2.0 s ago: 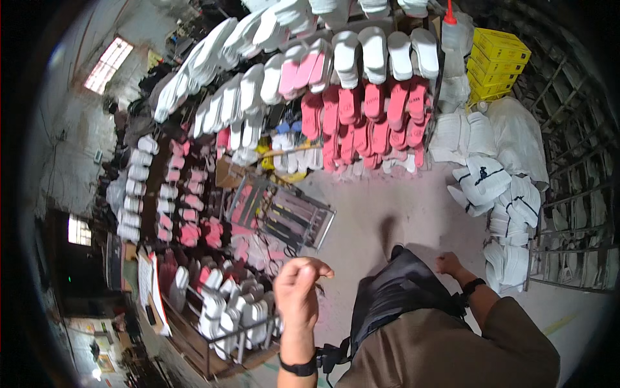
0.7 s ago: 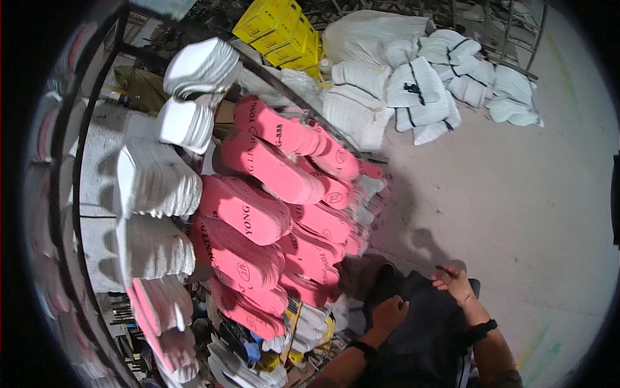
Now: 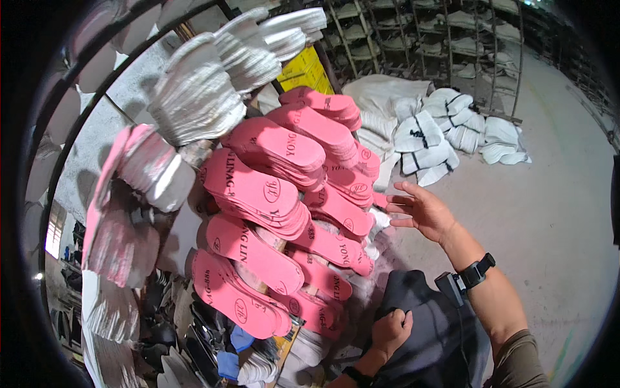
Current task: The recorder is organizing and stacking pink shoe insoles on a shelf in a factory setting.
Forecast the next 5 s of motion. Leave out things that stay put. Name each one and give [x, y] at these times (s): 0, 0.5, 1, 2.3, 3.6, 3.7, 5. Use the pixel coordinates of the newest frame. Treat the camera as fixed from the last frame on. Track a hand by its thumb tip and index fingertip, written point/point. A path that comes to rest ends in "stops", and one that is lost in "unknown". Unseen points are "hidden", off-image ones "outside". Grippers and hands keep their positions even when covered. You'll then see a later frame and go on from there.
stack of pink insoles: [315, 131] [315, 131] [327, 140] [236, 259] [242, 248] stops
stack of pink insoles: [322, 105] [322, 105] [322, 105] [322, 105] [322, 105] [322, 105] [329, 341]
left hand: [412, 314]/[401, 321] [405, 314]/[395, 322] [405, 313]/[395, 321] [403, 315]/[396, 317] [401, 316]/[392, 323] [402, 316]/[392, 323] outside/[319, 364]
right hand: [406, 184]/[396, 189] [347, 125]/[345, 138] [360, 146]/[353, 148] [276, 272]/[273, 259] [373, 126]/[379, 138] [369, 119]/[378, 132] [461, 377]/[428, 345]

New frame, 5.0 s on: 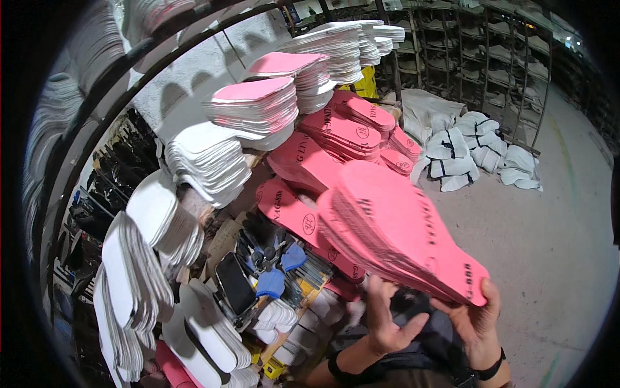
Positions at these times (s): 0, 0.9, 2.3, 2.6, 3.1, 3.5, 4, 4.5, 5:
stack of pink insoles: [397, 233] [295, 205] [309, 217] stops
stack of pink insoles: hidden [345, 292] [345, 292] [352, 296] [343, 302] [356, 317] [389, 304] [364, 286] [334, 258]
left hand: [425, 314]/[378, 266] [310, 240]/[294, 220] [350, 295]/[347, 292] [354, 296]/[351, 289] [351, 305]/[355, 305] [349, 317]/[364, 323] [382, 356]/[383, 340] [358, 298]/[364, 286] [313, 256]/[317, 251]
right hand: [489, 277]/[459, 262] [329, 218]/[354, 224] [460, 298]/[455, 300] [460, 297]/[455, 300] unknown

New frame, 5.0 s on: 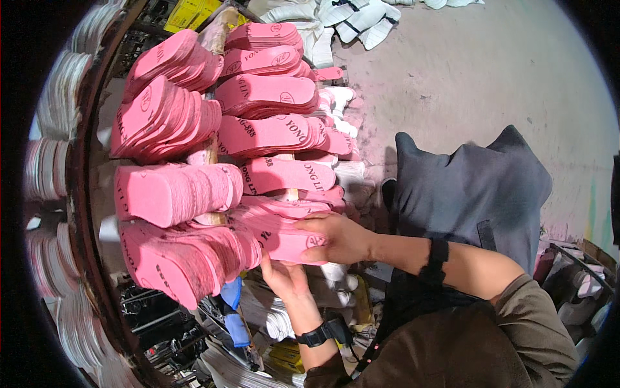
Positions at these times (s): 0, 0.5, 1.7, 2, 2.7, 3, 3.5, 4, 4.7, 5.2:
thin stack of pink insoles: hidden hidden [331, 212] [330, 214] [331, 226] [339, 251] [370, 223] [398, 197] [319, 184] [275, 175]
left hand: [257, 251]/[263, 232] [247, 236]/[255, 229] [318, 213]/[330, 204] [318, 215]/[327, 206] [317, 228]/[323, 216] [346, 267]/[351, 259] [378, 282]/[370, 251] [423, 255]/[406, 205] [349, 216]/[330, 191] [345, 215]/[339, 189]
right hand: [307, 260]/[294, 225] [291, 245]/[289, 217] [397, 199]/[390, 192] [397, 200]/[391, 193] [395, 200]/[388, 193] [394, 200]/[389, 194] [412, 239]/[412, 208] [424, 228]/[417, 163] [375, 206]/[363, 176] [294, 180]/[291, 168]

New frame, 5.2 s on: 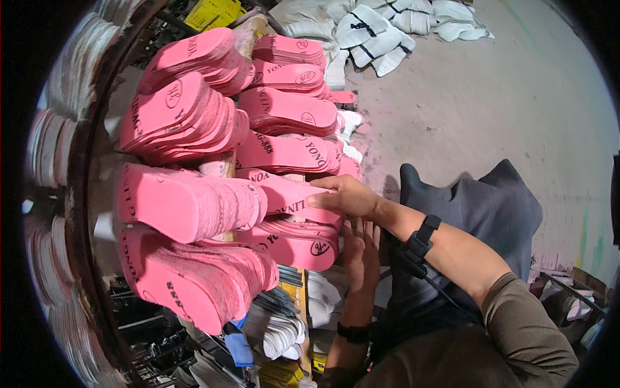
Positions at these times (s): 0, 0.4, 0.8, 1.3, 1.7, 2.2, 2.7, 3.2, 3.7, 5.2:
left hand: [354, 240]/[348, 213] [339, 232]/[341, 215] [336, 226]/[349, 210] [399, 221]/[403, 221] [459, 216]/[450, 225] [501, 213]/[490, 220] [510, 213]/[500, 212] [511, 209]/[497, 209] [501, 186]/[491, 179] [500, 186]/[489, 175]
right hand: [309, 202]/[304, 189] [308, 205]/[307, 189] [314, 213]/[319, 183] [449, 196]/[445, 183] [522, 202]/[523, 189] [532, 216]/[535, 206] [549, 230]/[549, 225] [550, 231]/[549, 229] [541, 220]/[540, 218] [534, 217]/[534, 218]

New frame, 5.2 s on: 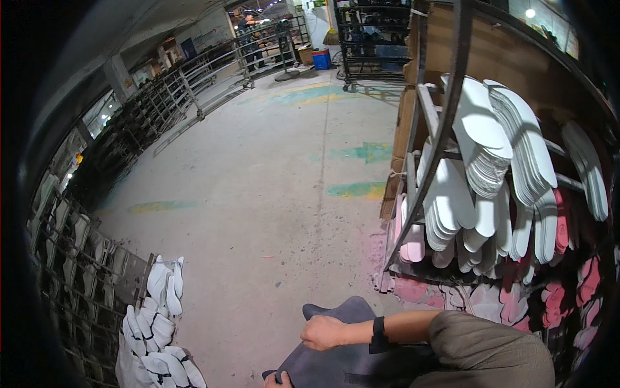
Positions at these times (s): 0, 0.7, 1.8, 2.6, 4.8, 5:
left hand: [284, 371]/[278, 371] [298, 355]/[292, 357] outside outside [288, 361]/[284, 362] [286, 361]/[284, 363]
right hand: [309, 342]/[313, 337] [323, 329]/[323, 323] [317, 335]/[319, 328] stops

